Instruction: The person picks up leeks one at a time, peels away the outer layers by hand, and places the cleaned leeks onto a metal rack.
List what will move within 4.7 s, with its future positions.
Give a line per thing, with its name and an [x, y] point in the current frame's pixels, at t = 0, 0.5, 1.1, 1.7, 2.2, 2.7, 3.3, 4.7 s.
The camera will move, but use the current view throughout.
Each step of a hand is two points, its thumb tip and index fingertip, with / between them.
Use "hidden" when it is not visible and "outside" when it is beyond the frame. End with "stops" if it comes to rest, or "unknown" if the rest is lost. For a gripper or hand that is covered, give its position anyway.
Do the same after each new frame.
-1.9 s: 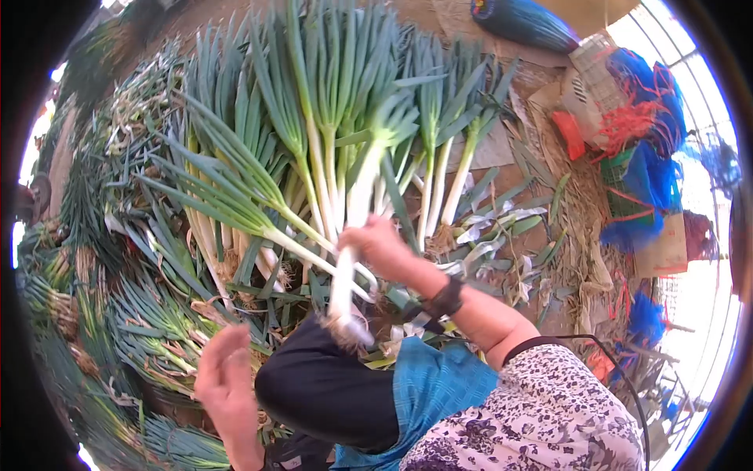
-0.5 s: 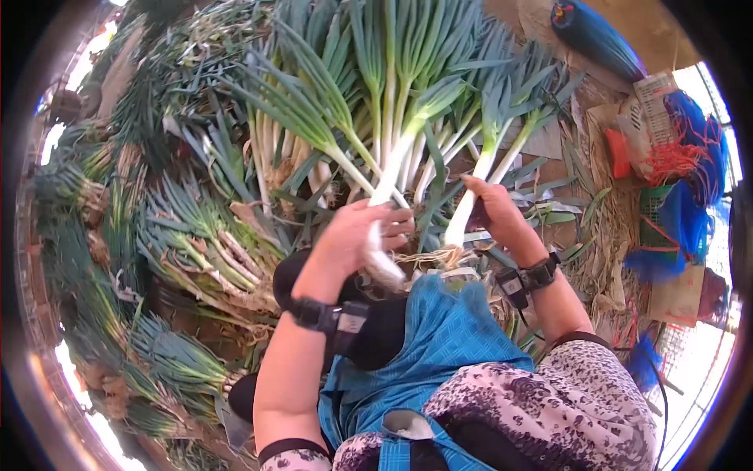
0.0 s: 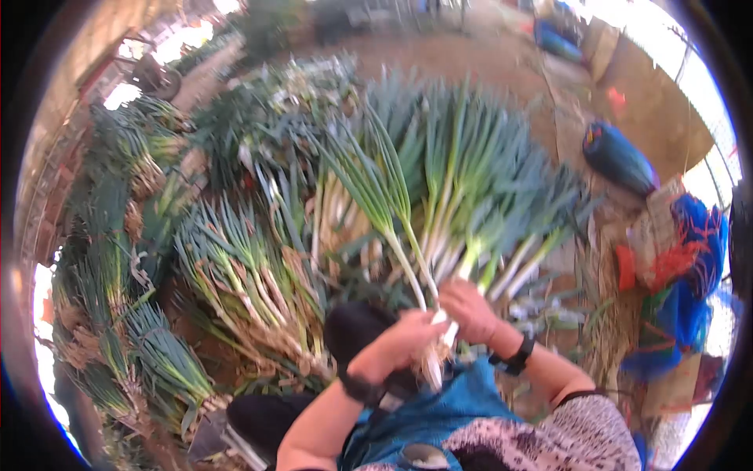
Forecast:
thick leek with curved root end: [466, 266] [203, 249] [155, 354] outside hidden hidden hidden hidden
leek with long brown roots: [484, 276] [199, 259] [132, 417] outside hidden hidden hidden hidden
small bunch of leeks: hidden hidden hidden hidden [496, 238] [496, 238] [498, 244] [503, 265]
left hand: [438, 317]/[447, 319] [408, 286]/[377, 253] [126, 412]/[112, 395] outside [240, 360]/[226, 352] [402, 272]/[398, 257] [405, 271]/[404, 263] [478, 309]/[480, 321]
right hand: [447, 321]/[440, 299] [166, 313]/[179, 281] [354, 177]/[346, 176] [473, 281]/[476, 285] [471, 286]/[469, 286] [469, 274]/[469, 279] [485, 248]/[485, 248] [491, 275]/[481, 280]

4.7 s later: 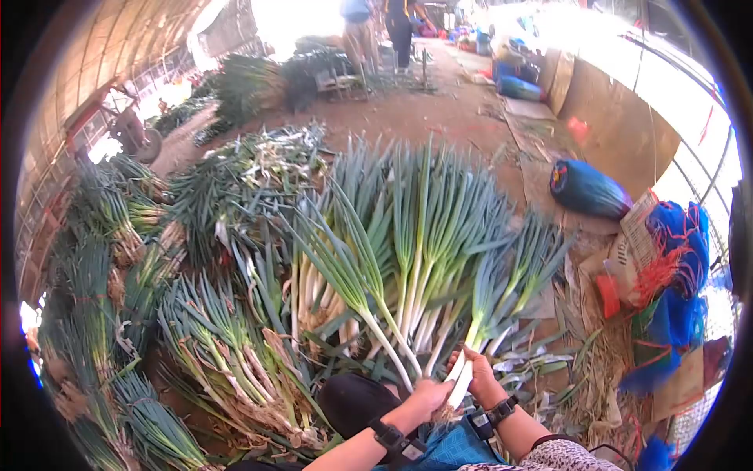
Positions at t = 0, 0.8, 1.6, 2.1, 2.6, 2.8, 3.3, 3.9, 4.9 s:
small bunch of leeks: [475, 336] [408, 380] [166, 456] outside hidden hidden hidden hidden hidden
pair of leeks with fanned leaves: [372, 309] [372, 309] [372, 309] [372, 309] [372, 309] [372, 309] [372, 309] [420, 291] [488, 295]
left hand: [454, 381]/[458, 391] [340, 415]/[340, 392] outside/[129, 466] outside outside [248, 444]/[243, 441] [282, 434]/[280, 432] [287, 443]/[283, 442] [301, 442]/[296, 440]
right hand: [466, 345]/[456, 351] [388, 395]/[387, 379] [438, 313]/[430, 314] [452, 364]/[458, 368] [438, 364]/[436, 365] [436, 345]/[441, 348] [391, 361]/[405, 335] [442, 347]/[446, 336] [418, 309]/[422, 309]

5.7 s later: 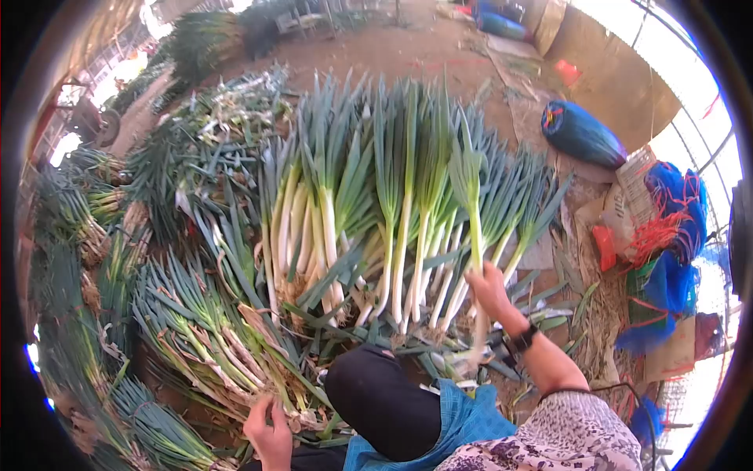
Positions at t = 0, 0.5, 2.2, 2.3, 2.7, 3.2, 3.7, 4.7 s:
slender leek: [475, 218] [463, 344] hidden hidden hidden hidden hidden hidden
thick leek with long white stalk: hidden hidden [438, 235] [438, 235] [438, 235] [438, 235] [456, 239] [506, 314]
thin leek with pale green stalk: [425, 218] [425, 218] [425, 218] [425, 218] [432, 215] [427, 235] [444, 251] [457, 275]
left hand: [285, 409]/[266, 395] [477, 364]/[472, 353] unknown
right hand: [468, 274]/[472, 278] [523, 431]/[531, 419] unknown

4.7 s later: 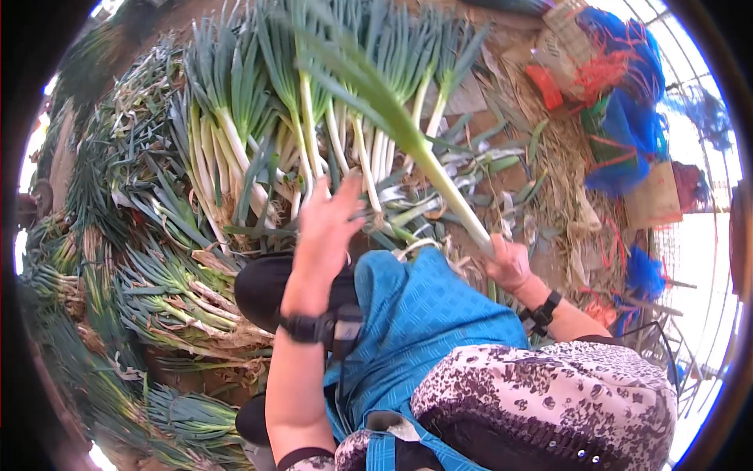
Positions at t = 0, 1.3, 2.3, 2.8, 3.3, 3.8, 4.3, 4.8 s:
thick leek with long white stalk: [418, 147] [184, 355] [211, 406] [214, 419] [214, 394] [218, 398] [218, 456] outside
left hand: [343, 184]/[344, 177] [161, 408]/[168, 351] outside/[184, 427] outside/[193, 439] [180, 451]/[179, 413] [181, 442]/[183, 416] outside outside
right hand: [484, 255]/[491, 245] [331, 260]/[320, 247] [346, 272]/[341, 248] [318, 270]/[317, 268] [347, 252]/[341, 229] [325, 260]/[315, 249] [413, 191]/[426, 191] [386, 210]/[397, 206]

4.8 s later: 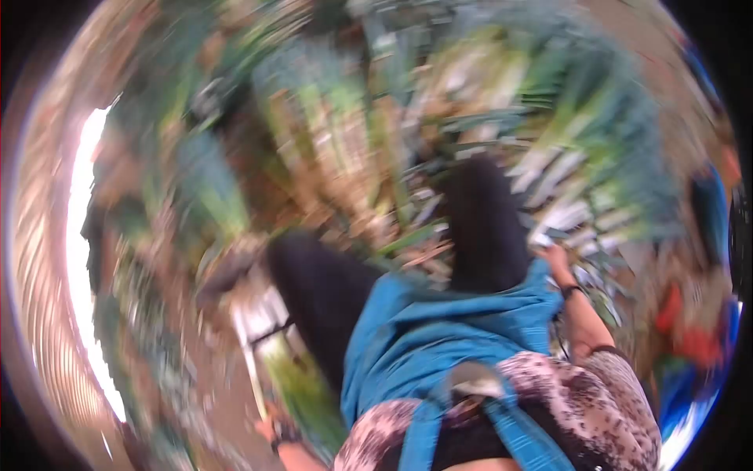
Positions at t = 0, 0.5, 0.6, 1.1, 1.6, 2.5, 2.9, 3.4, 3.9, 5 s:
long straight leek: [576, 123] [576, 123] [576, 123] [586, 130] [626, 183] [616, 197] [618, 194] [618, 194] [618, 194] hidden
few leeks with white stalks: hidden hidden hidden hidden [577, 151] [577, 151] [577, 151] [577, 151] [566, 152] [615, 201]
right hand: [539, 249]/[544, 255] [539, 192]/[539, 197] [536, 178]/[537, 181] [550, 170]/[554, 176] [586, 206]/[586, 210] [594, 193]/[598, 199] [575, 176]/[587, 181] [580, 177]/[586, 183] [560, 157]/[559, 158] [594, 226]/[591, 228]

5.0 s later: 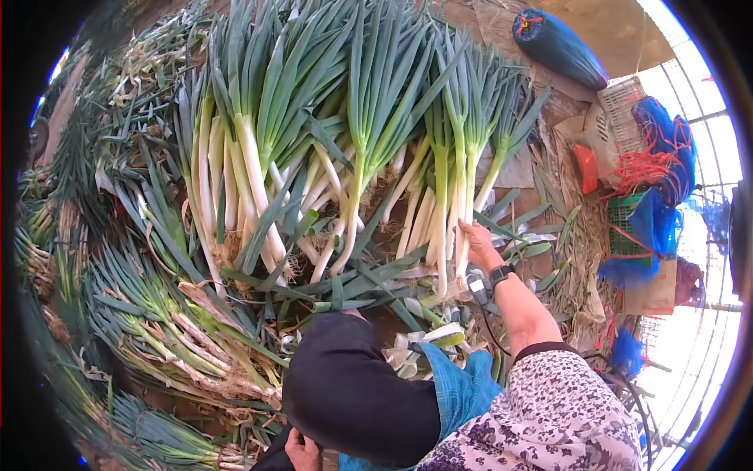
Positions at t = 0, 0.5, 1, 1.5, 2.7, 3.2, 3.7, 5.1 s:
leek with a bent outer leaf: [441, 159] [441, 159] [437, 153] [484, 168] [209, 430] outside outside outside
left hand: [307, 429]/[304, 421] [299, 438]/[297, 432] [307, 442]/[299, 435] [209, 427]/[209, 412] unknown
right hand: [460, 219]/[458, 218] [460, 232]/[458, 234] [418, 227]/[435, 223] [492, 244]/[491, 247] [460, 355]/[477, 352] outside [518, 355]/[521, 342] [545, 281]/[539, 277]

